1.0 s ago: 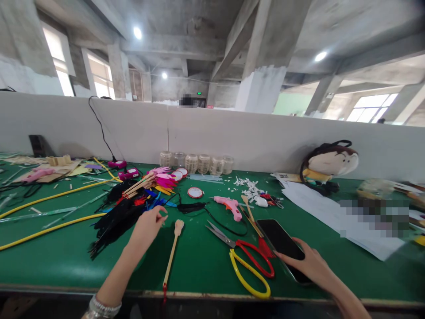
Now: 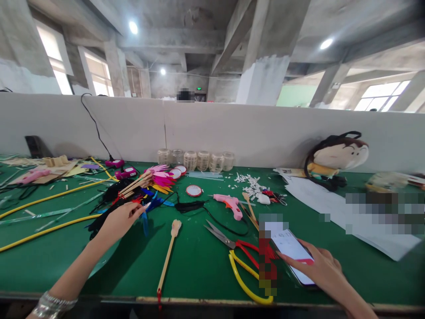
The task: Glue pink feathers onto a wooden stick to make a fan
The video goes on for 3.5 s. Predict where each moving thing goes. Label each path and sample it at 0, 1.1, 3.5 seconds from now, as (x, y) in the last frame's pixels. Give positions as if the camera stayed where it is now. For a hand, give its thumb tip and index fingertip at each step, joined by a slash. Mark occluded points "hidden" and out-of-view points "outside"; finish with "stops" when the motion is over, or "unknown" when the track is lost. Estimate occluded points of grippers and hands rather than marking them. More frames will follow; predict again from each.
blue feather: (145, 219) (143, 212) (100, 218)
left hand: (145, 208)/(141, 215) (126, 226)/(130, 220) (97, 230)/(102, 221)
right hand: (285, 250)/(298, 241) (258, 256)/(252, 240) (292, 238)/(282, 220)

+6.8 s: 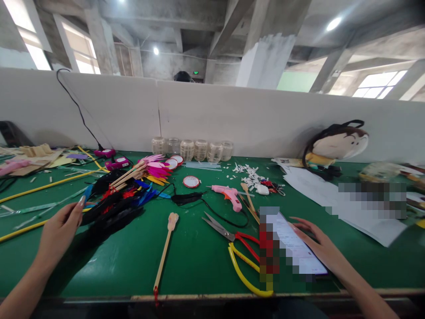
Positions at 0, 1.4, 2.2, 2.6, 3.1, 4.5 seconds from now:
blue feather: (88, 192) (125, 193) (188, 293) (197, 277) (197, 282) (197, 289)
left hand: (86, 206)/(87, 212) (109, 222)/(107, 225) (168, 296)/outside (172, 294)/outside (180, 312)/outside (178, 306)/outside
right hand: (295, 229)/(293, 219) (281, 208)/(285, 215) (188, 284)/(206, 297) (197, 251)/(217, 273) (193, 258)/(213, 278) (192, 262)/(213, 280)

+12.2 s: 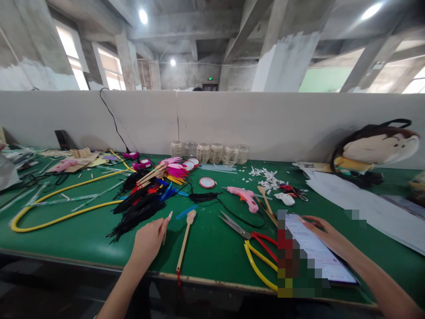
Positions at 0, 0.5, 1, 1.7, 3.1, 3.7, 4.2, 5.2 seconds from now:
blue feather: (186, 213) (202, 217) (203, 223) (203, 221) (208, 237) (213, 238) (204, 227) (232, 242)
left hand: (167, 219)/(163, 235) (181, 233)/(178, 242) (186, 235)/(183, 242) (182, 233)/(181, 243) (180, 232)/(179, 255) (190, 244)/(192, 252) (184, 242)/(189, 236) (219, 274)/(212, 284)

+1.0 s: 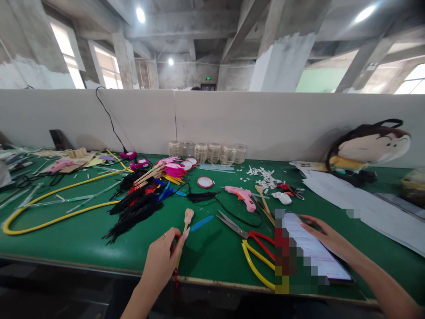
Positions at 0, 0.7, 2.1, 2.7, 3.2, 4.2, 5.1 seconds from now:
blue feather: (201, 223) (201, 221) (206, 237) (211, 238) (202, 227) (230, 241) (230, 242)
left hand: (184, 235)/(181, 243) (180, 233)/(179, 243) (177, 232)/(176, 256) (187, 244)/(190, 252) (182, 243)/(187, 236) (216, 274)/(210, 284) (209, 270)/(208, 291)

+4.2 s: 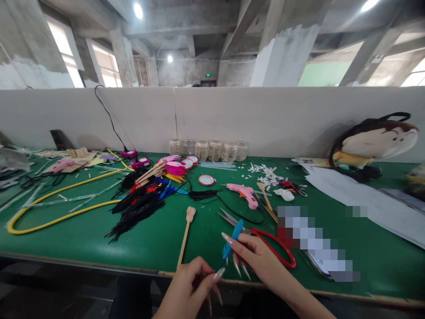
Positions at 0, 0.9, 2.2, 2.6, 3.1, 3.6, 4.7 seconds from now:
blue feather: (232, 239) (233, 240) (196, 232) (213, 235) (219, 229) (197, 217) (202, 226)
left hand: (219, 271)/(212, 282) (212, 268)/(210, 289) (191, 270)/(190, 292) (204, 270)/(202, 285) (207, 255)/(200, 278) (195, 239)/(192, 253) (201, 209)/(204, 215)
right hand: (226, 238)/(236, 258) (228, 235)/(234, 253) (275, 224)/(266, 211) (222, 258)/(215, 233) (211, 230)/(209, 245) (210, 249)/(206, 233) (201, 266)/(200, 251)

